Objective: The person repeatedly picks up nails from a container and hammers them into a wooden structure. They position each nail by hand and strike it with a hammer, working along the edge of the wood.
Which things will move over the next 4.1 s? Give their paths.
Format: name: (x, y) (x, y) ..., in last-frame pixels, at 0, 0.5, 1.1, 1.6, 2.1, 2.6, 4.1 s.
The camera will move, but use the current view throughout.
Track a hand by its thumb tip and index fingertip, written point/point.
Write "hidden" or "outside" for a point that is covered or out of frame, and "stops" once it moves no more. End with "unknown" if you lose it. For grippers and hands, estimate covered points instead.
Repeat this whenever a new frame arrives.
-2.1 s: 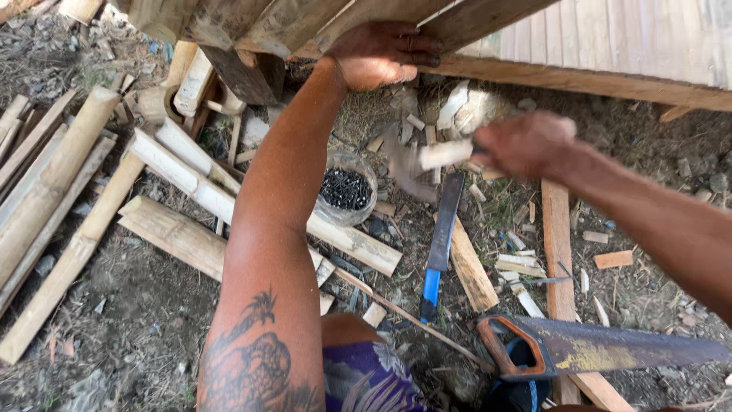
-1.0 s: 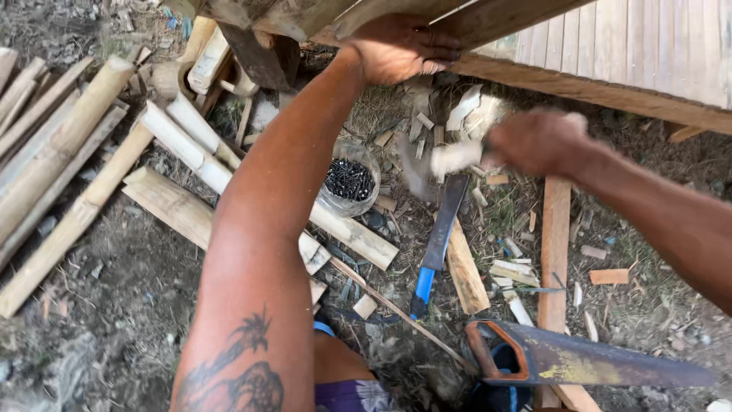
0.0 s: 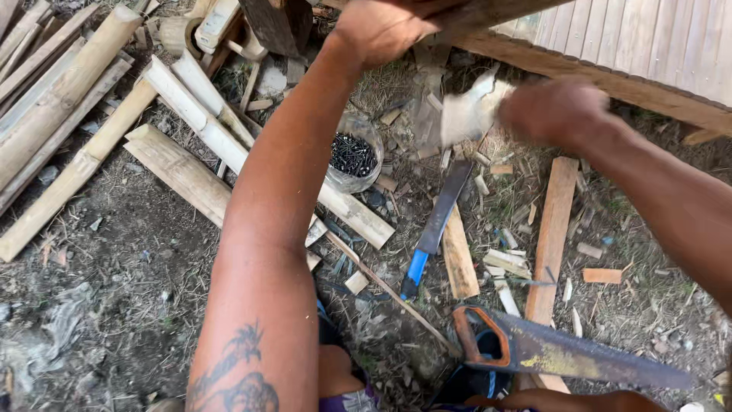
claw hammer: (486, 112) (439, 162) (507, 123) outside outside outside outside
left hand: (414, 33)/(429, 29) (345, 150)/(349, 149) (349, 160)/(352, 153) (678, 38)/(698, 28) outside outside outside
right hand: (491, 139)/(522, 129) (465, 154)/(492, 141) (515, 141)/(530, 140) outside outside outside outside

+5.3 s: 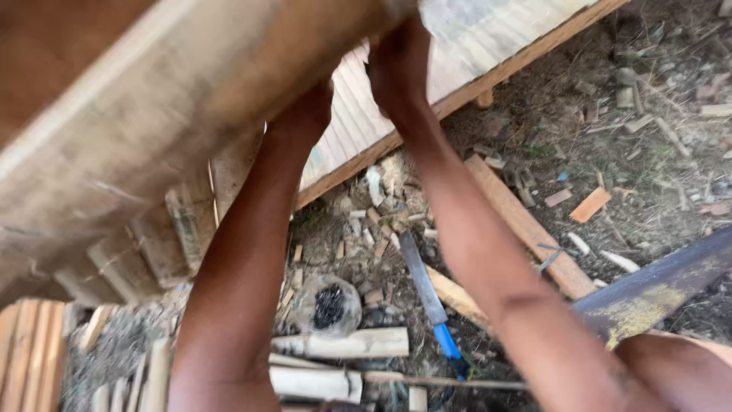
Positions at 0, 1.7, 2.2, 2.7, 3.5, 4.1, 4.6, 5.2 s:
claw hammer: (373, 63) (522, 101) (556, 292) (698, 278) (678, 355) (407, 224) (354, 252) (362, 242)
hand saw with orange handle: (640, 298) (640, 298) (631, 323) outside (695, 227) stops
green-streaked bamboo slat: (309, 383) (309, 383) (309, 383) (309, 383) (309, 383) (309, 383) (309, 383) (240, 340)
left hand: (323, 83)/(325, 63) (413, 134)/(411, 129) (491, 267)/(491, 262) (505, 256)/(504, 250) (561, 274)/(560, 269) (367, 258)/(364, 253) (315, 304)/(313, 302) (330, 297)/(304, 320)
right hand: (398, 30)/(393, 30) (548, 133)/(543, 115) (570, 313)/(570, 296) (694, 292)/(705, 292) (713, 391)/(692, 347) (412, 243)/(411, 232) (356, 268)/(350, 260) (360, 255)/(355, 251)

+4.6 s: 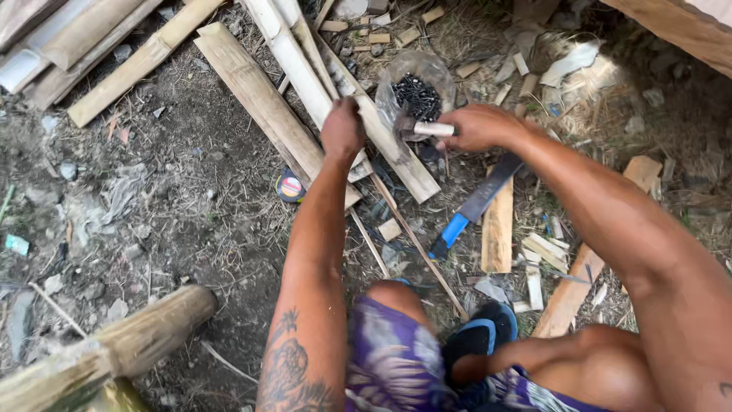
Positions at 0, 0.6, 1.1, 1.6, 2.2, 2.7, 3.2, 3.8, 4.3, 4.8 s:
claw hammer: (440, 129) (449, 129) (473, 150) (533, 218) (526, 258) stops
green-streaked bamboo slat: (300, 69) (302, 66) (317, 116) (347, 142) (574, 148) outside outside outside outside (649, 15)
speckled tan bamboo slat: (315, 57) (315, 57) (327, 104) (390, 137) (345, 127) stops
left hand: (356, 114)/(354, 110) (366, 125)/(324, 109) (349, 152)/(365, 140) (390, 191)/(388, 182) (472, 124)/(484, 115) (603, 46)/(624, 39) outside/(567, 3) (589, 15)/(548, 21) (595, 16)/(575, 9) (441, 115)/(424, 103)
right hand: (441, 150)/(439, 134) (452, 143)/(447, 132) (464, 165)/(466, 151) (542, 240)/(536, 224) outside outside unknown

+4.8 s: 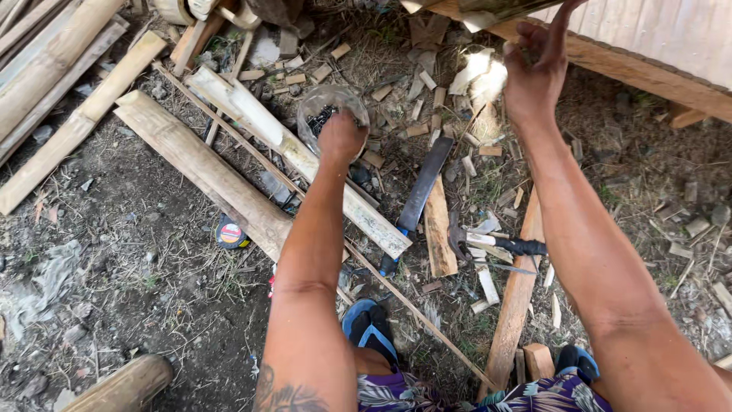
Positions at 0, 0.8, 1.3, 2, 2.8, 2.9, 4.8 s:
claw hammer: (492, 241) (492, 241) (492, 241) (492, 241) (509, 117) (505, 126) (495, 137)
clear plastic container of nails: (332, 119) (388, 159) stops
green-streaked bamboo slat: (503, 9) (464, 17) (477, 5) outside outside outside outside
left hand: (368, 127)/(351, 119) (394, 163)/(394, 165) (409, 86)/(414, 81) (467, 30)/(482, 17) (466, 16)/(482, 6) (466, 17)/(480, 5) (343, 18)/outside
right hand: (517, 45)/outside (492, 50)/outside (499, 48)/outside (508, 70)/(545, 11) (526, 129)/(535, 121) (527, 122)/(537, 109) (529, 107)/(552, 112)

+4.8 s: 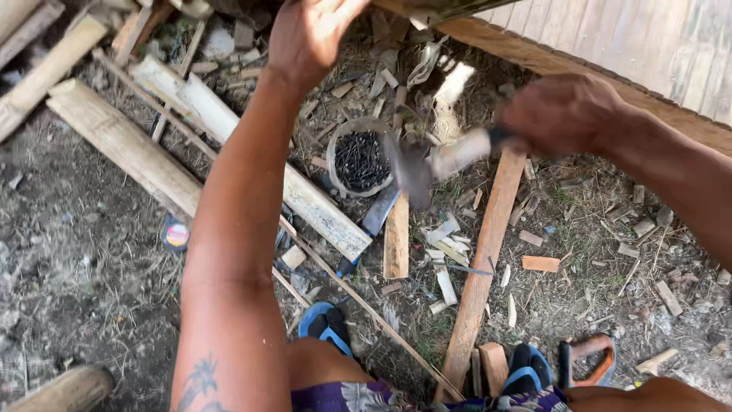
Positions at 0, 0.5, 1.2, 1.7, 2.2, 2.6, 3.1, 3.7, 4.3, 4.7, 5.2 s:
claw hammer: (471, 147) (455, 103) (510, 86) outside outside outside outside outside outside outside outside
left hand: (307, 26)/outside (362, 159)/(366, 155) (361, 168)/(360, 163) (512, 87)/(518, 68) outside outside outside outside outside outside (515, 200)/(519, 183)
right hand: (503, 118)/(527, 122) (477, 126)/(497, 122) (524, 104)/(547, 108) outside outside outside outside outside outside outside outside

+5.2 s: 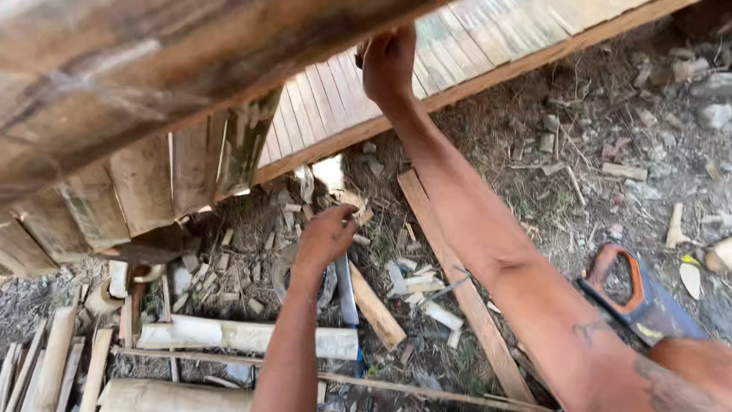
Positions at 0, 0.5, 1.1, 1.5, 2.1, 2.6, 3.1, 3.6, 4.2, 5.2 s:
claw hammer: (364, 51) (553, 118) (541, 125) (357, 26) (350, 182) (379, 265) (369, 269) (397, 269) stops
speckled tan bamboo slat: (242, 336) (242, 336) (242, 336) (242, 336) (242, 336) (210, 346) (227, 331) (191, 270) (231, 232) (234, 151)
left hand: (358, 227)/(357, 212) (368, 255)/(371, 243) (366, 257)/(368, 245) (356, 227)/(357, 219) (316, 239)/(317, 232) (286, 308)/(269, 327) (273, 306)/(279, 311) (284, 208)/(288, 198) (361, 142)/(372, 123) (303, 153)/(304, 152)
right hand: (419, 35)/(400, 54) (456, 41)/(428, 61) (432, 26)/(409, 32) (438, 4)/(420, 15) (371, 192)/(379, 188) (412, 264)/(412, 251) (391, 257)/(393, 252) (317, 270)/(312, 254) (343, 164)/(351, 140) (343, 55)/(382, 4)

